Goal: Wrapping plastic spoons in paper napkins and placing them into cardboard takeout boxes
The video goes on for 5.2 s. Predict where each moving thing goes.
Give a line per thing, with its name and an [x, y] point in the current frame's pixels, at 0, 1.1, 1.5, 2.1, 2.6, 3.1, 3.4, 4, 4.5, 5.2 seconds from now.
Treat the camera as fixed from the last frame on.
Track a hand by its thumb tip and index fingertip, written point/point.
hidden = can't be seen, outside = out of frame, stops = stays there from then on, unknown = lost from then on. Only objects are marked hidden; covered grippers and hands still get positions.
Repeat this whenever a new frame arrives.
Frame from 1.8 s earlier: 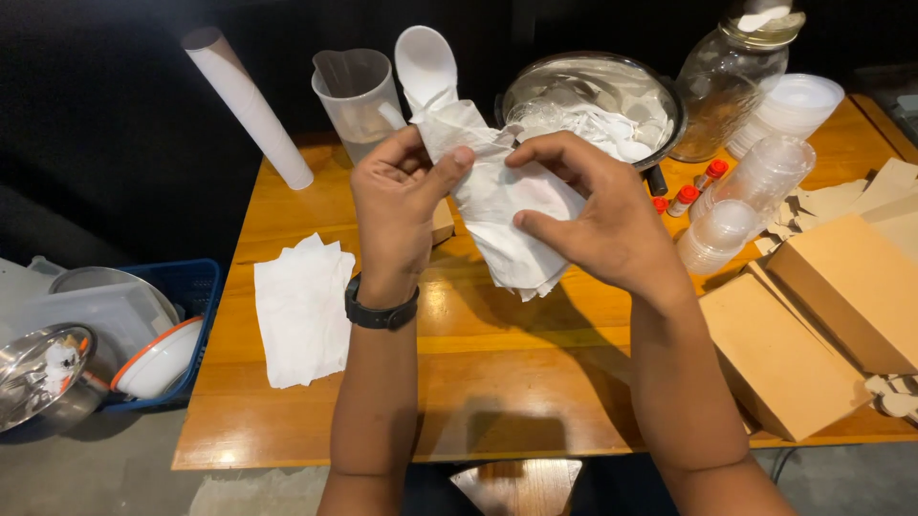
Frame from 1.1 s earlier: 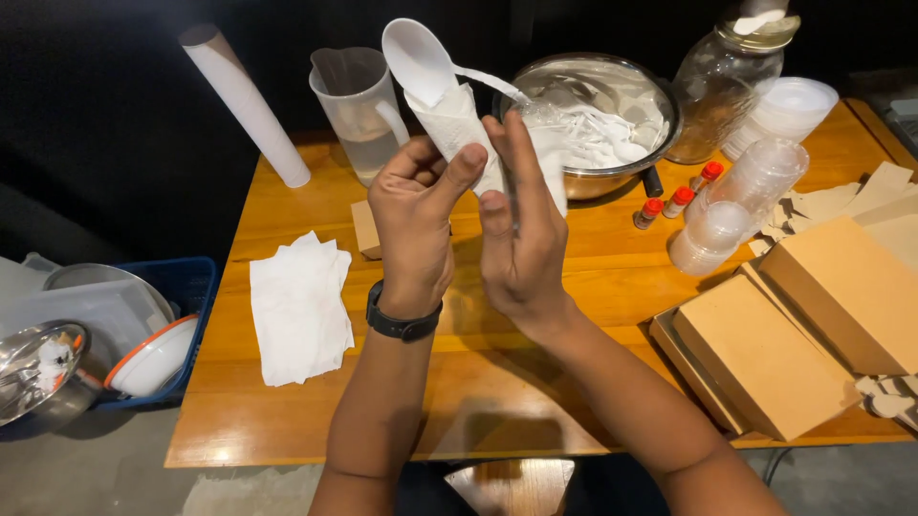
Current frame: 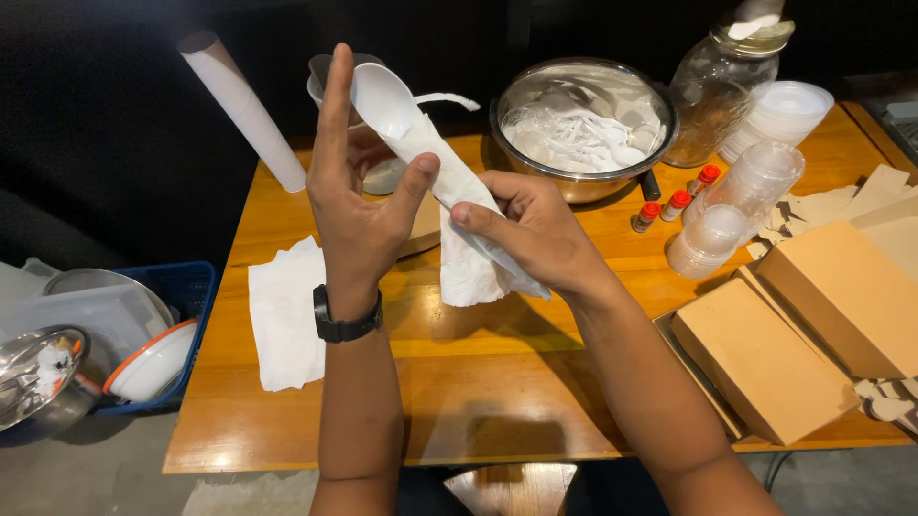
white plastic spoon: [407, 132] [342, 101] [331, 108] [379, 105] [388, 94] [407, 79] [411, 84] [425, 83] [443, 89] [459, 90]
white paper napkin: [462, 215] [405, 187] [403, 160] [431, 147] [423, 127] [434, 125] [437, 122] [449, 134] [457, 142] [470, 130]
left hand: [435, 152]/[354, 67] [378, 129]/[383, 123] [378, 118]/[375, 113] [432, 136]/[425, 121] [449, 143]/[429, 125] [445, 137]/[434, 124] [449, 134]/[444, 128] [452, 138]/[447, 129] [470, 145]/[463, 139] [474, 153]/[466, 139]
right hand: [453, 212]/[446, 213] [473, 255]/[473, 267] [444, 229]/[412, 153] [485, 164]/[518, 146] [488, 167]/[487, 150] [488, 217]/[484, 126] [498, 205]/[475, 170] [485, 206]/[473, 215] [488, 199]/[457, 178] [469, 199]/[505, 108]

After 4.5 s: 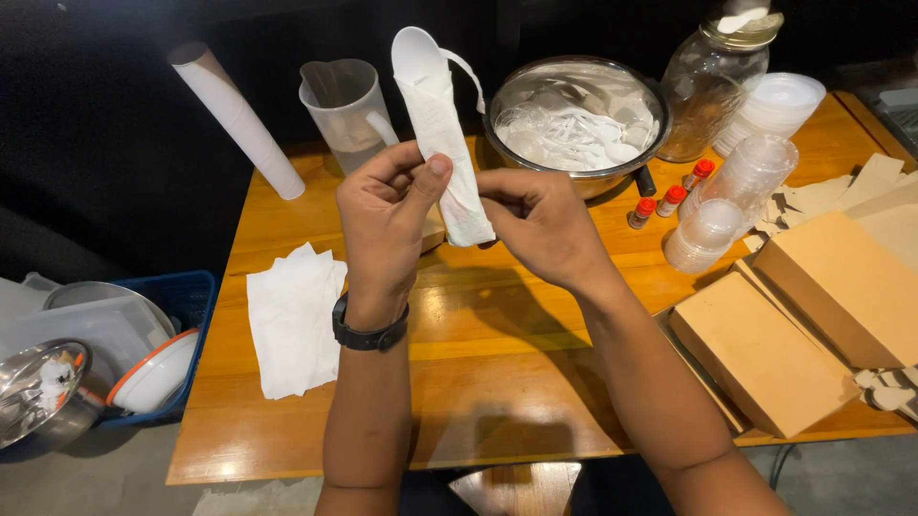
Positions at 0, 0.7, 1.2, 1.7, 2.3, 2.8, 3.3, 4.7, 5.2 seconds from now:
white plastic spoon: [427, 95] [444, 95] [483, 74] [506, 67] [504, 62] [463, 62] [486, 96] hidden hidden
white paper napkin: [443, 146] [457, 134] [489, 117] [505, 125] [502, 117] [471, 111] [494, 126] hidden hidden
brown cardboard takeout box: [430, 229] [430, 229] [430, 229] [430, 229] [430, 229] [430, 229] [430, 229] hidden [421, 271]
left hand: [455, 149]/[450, 143] [460, 156]/[453, 143] [488, 177]/[477, 153] [511, 211]/[487, 174] [503, 204]/[487, 185] [480, 177]/[465, 169] [485, 209]/[457, 154] unknown
right hand: [477, 202]/[445, 182] [458, 203]/[491, 111] [479, 175]/[494, 152] [498, 186]/[509, 164] [495, 203]/[507, 163] [491, 215]/[496, 190] [501, 202]/[507, 177] unknown

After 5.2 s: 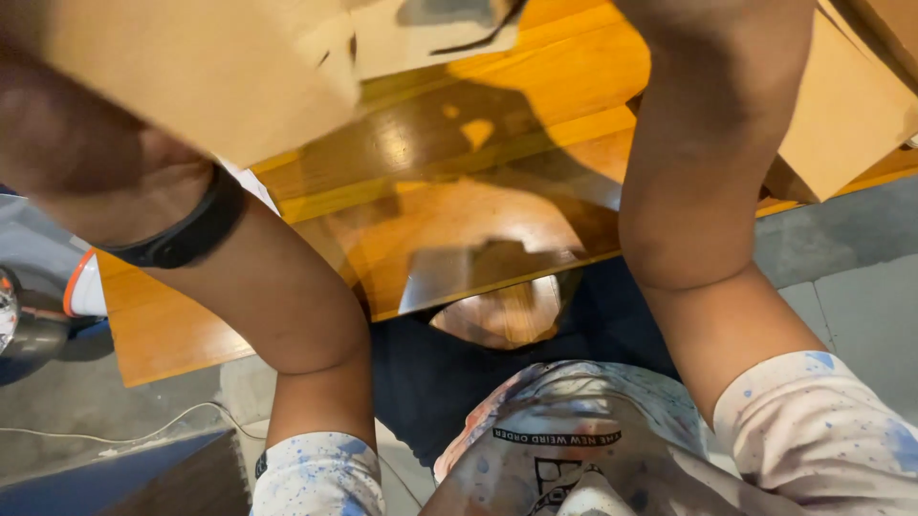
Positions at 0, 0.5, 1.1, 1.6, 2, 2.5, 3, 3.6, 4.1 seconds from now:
brown cardboard takeout box: [273, 64] outside outside outside outside outside outside outside outside

